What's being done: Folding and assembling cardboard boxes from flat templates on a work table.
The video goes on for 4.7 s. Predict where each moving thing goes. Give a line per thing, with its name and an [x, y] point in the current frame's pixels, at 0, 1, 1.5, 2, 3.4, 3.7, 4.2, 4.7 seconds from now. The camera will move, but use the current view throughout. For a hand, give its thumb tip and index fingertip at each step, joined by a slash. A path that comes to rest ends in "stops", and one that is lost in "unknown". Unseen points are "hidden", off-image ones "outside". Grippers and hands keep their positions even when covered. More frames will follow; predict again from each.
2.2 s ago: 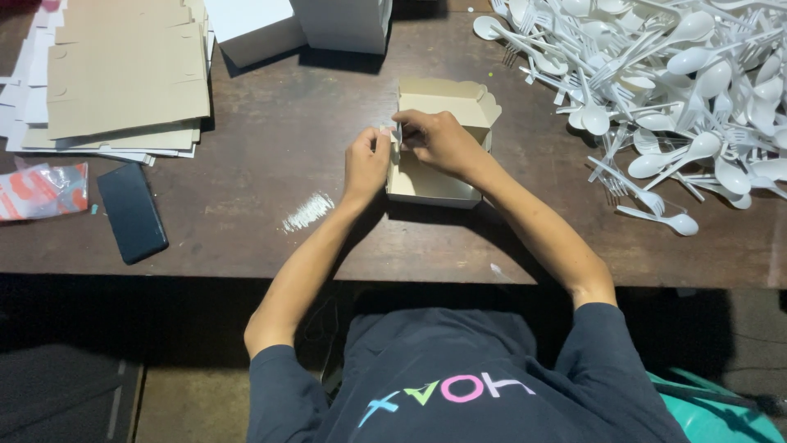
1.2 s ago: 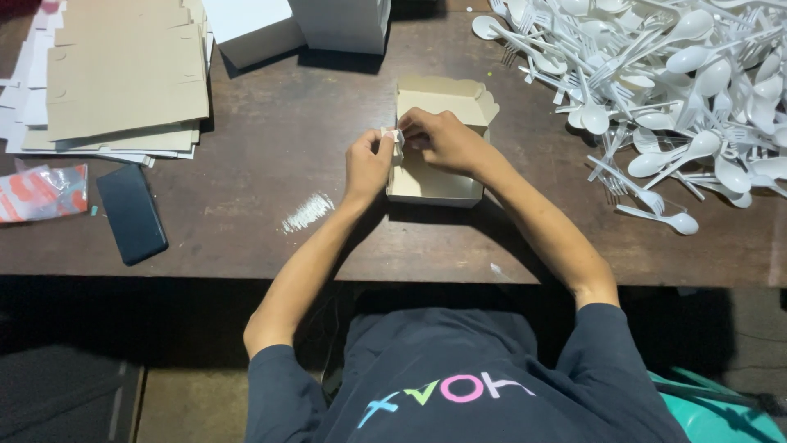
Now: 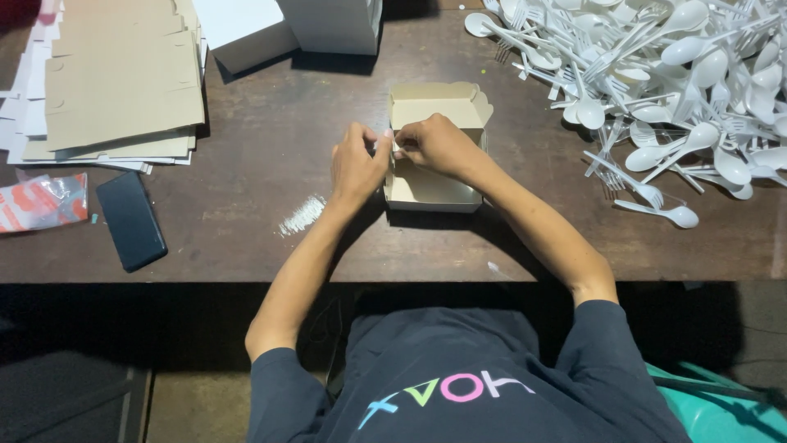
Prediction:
left hand: [388, 134]/[374, 142] [390, 146]/[380, 131] [387, 153]/[377, 99] [387, 149]/[372, 88] [474, 132]/[468, 122] [470, 131]/[462, 117] stops
right hand: [404, 150]/[399, 145] [400, 155]/[398, 152] [414, 155]/[412, 153] [483, 147]/[486, 149] [503, 137]/[528, 99] [497, 136]/[518, 104] [492, 138]/[512, 110] [500, 136]/[520, 109]

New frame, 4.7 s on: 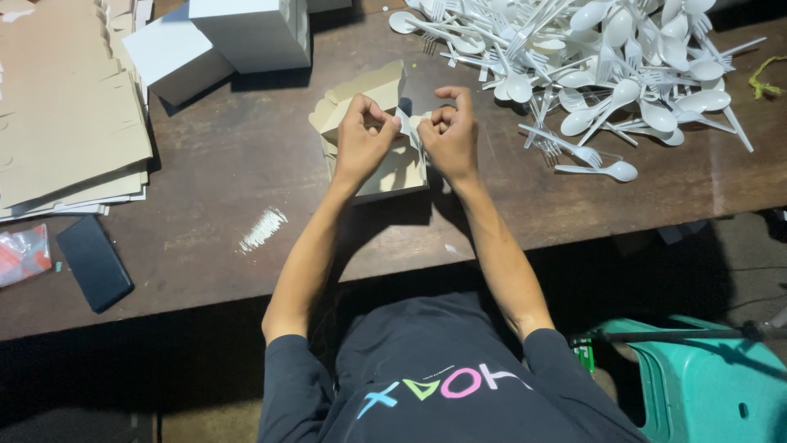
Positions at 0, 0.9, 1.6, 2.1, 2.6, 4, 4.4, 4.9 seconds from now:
left hand: [398, 120]/[385, 117] [400, 120]/[387, 115] [403, 121]/[390, 118] [410, 126]/[396, 126] [408, 128]/[395, 129] [335, 149]/[337, 123] [338, 152]/[338, 125] [337, 176]/[330, 125]
right hand: [426, 124]/[438, 94] [417, 120]/[411, 113] [421, 119]/[422, 98] [423, 122]/[426, 97] [417, 125]/[425, 97] [413, 129]/[404, 110] [415, 131]/[408, 110] [406, 161]/[392, 108]

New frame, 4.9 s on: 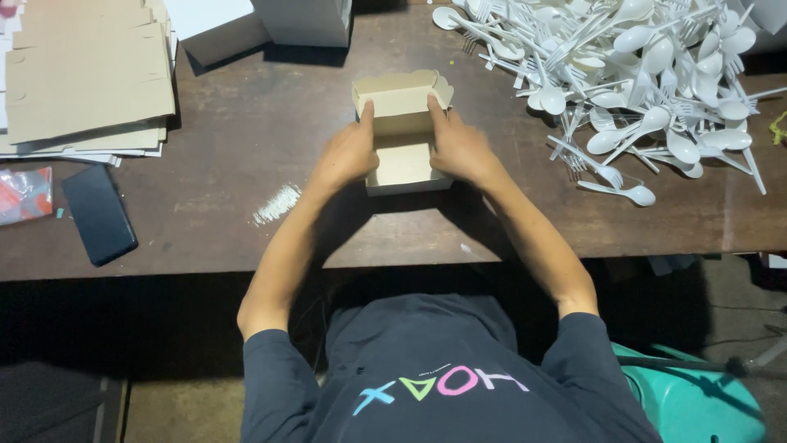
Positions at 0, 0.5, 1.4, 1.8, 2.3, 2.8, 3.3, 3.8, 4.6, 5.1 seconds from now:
hinged-lid cardboard box, white outside and tan inside: [403, 132] [406, 132] [409, 132] [411, 132] [410, 134] [412, 126] [416, 122] [420, 116] [422, 139] [423, 137]
left hand: [367, 158]/[368, 106] [366, 162]/[371, 111] [393, 121]/[401, 118] [389, 120]/[399, 122] [376, 100]/[364, 72] [362, 112]/[333, 66] [362, 105]/[323, 58] [367, 104]/[340, 54] [365, 129]/[385, 105] [385, 143]/[391, 122]
right hand: [439, 153]/[433, 98] [450, 148]/[435, 102] [426, 125]/[425, 103] [426, 121]/[422, 115] [435, 105]/[442, 86] [458, 101]/[462, 66] [466, 94]/[465, 63] [473, 98]/[469, 58] [475, 129]/[466, 104] [462, 141]/[459, 107]

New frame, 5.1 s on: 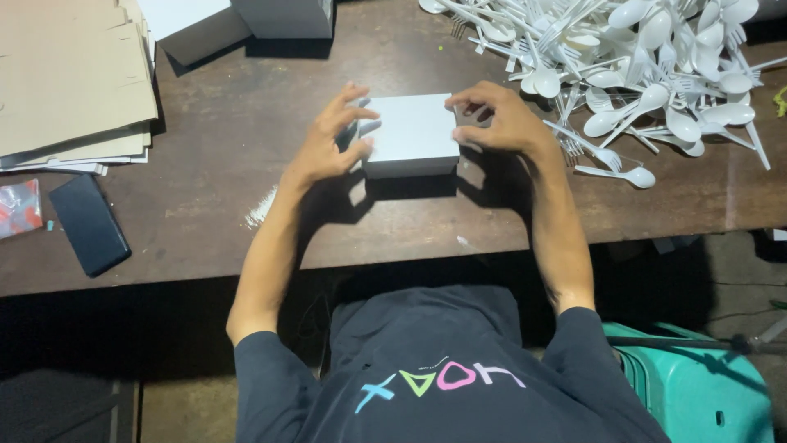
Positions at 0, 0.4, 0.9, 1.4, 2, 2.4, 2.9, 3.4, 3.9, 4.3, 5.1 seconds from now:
hinged-lid cardboard box, white outside and tan inside: [412, 133] [413, 132] [414, 133] [412, 132] [411, 129] [405, 127] [402, 127] [408, 126] [373, 123] [266, 85] outside
left hand: [372, 142]/[378, 119] [391, 152]/[394, 111] [434, 178]/[441, 95] [447, 166]/[449, 108] [444, 171]/[439, 95] [398, 112]/[398, 81] [384, 123]/[361, 89] [375, 117]/[356, 91] [364, 145]/[321, 109] [253, 114]/[202, 82] outside
right hand: [452, 134]/[448, 100] [434, 133]/[436, 89] [467, 169]/[467, 96] [455, 164]/[462, 98] [443, 98]/[451, 57] [429, 114]/[439, 78] [427, 117]/[436, 81] [424, 130]/[439, 90] [402, 160]/[404, 92] [313, 124]/[300, 53] outside

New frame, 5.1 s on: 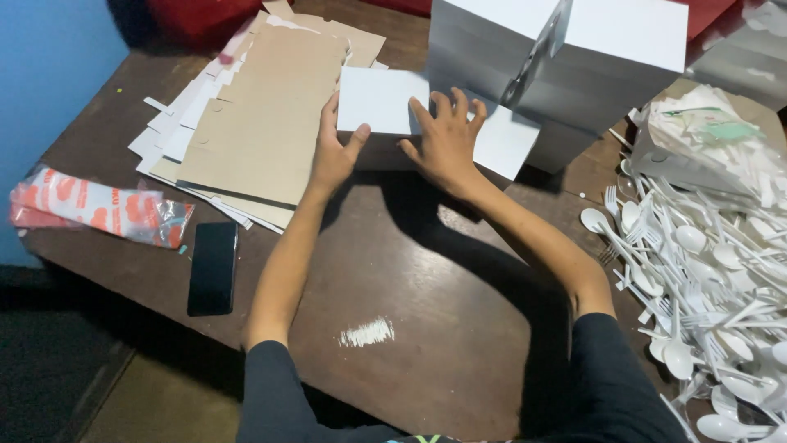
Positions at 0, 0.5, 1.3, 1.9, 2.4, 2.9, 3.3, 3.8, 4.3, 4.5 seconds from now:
hinged-lid cardboard box, white outside and tan inside: [384, 111] [392, 109] [420, 105] [412, 119] stops
flat tan cardboard box template: [268, 113] [268, 113] [268, 113] [268, 113] [266, 118] [267, 132] [272, 123] [289, 142] [361, 233] [383, 247]
left hand: [373, 121]/[339, 86] [377, 122]/[347, 101] [397, 108]/[368, 87] [294, 222]/[277, 191] [270, 201]/[272, 192] [263, 199]/[273, 208] [240, 195]/[245, 191] [156, 235]/[170, 208] [338, 253]/[337, 246] [413, 300]/[391, 263]
right hand: [407, 144]/[413, 102] [406, 147]/[421, 101] [467, 164]/[486, 126] [342, 223]/[344, 209] [288, 210]/[289, 195] [300, 208]/[294, 204] [293, 198]/[284, 196] [357, 234]/[352, 232] [454, 310]/[453, 301] [497, 373]/[479, 325]

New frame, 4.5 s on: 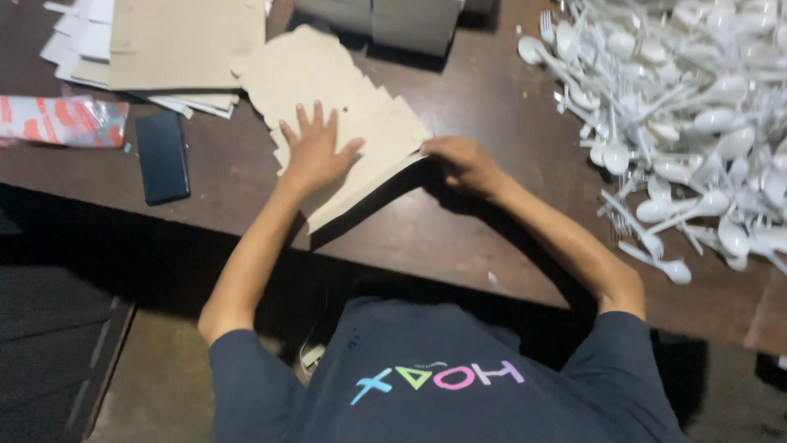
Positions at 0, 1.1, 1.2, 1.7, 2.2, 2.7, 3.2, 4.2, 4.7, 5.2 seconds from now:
flat tan cardboard box template: [334, 123] [451, 197] [469, 196] [488, 176] [490, 169] [478, 164] [453, 157] [457, 190] [451, 199] [453, 217]
left hand: [360, 142]/[335, 115] [492, 247]/[471, 196] [502, 251]/[489, 200] [508, 204]/[509, 176] [510, 195]/[504, 158] [505, 187]/[485, 152] [481, 182]/[461, 148] [473, 193]/[472, 180] [468, 149]/[444, 114] [466, 159]/[473, 119]
right hand: [442, 181]/[425, 154] [507, 211]/[521, 189] [505, 216]/[518, 188] [515, 195]/[530, 178] [513, 182]/[531, 161] [503, 171]/[513, 153] [481, 164]/[488, 146] [480, 180]/[501, 153] [476, 186]/[496, 158] [471, 166]/[483, 134]

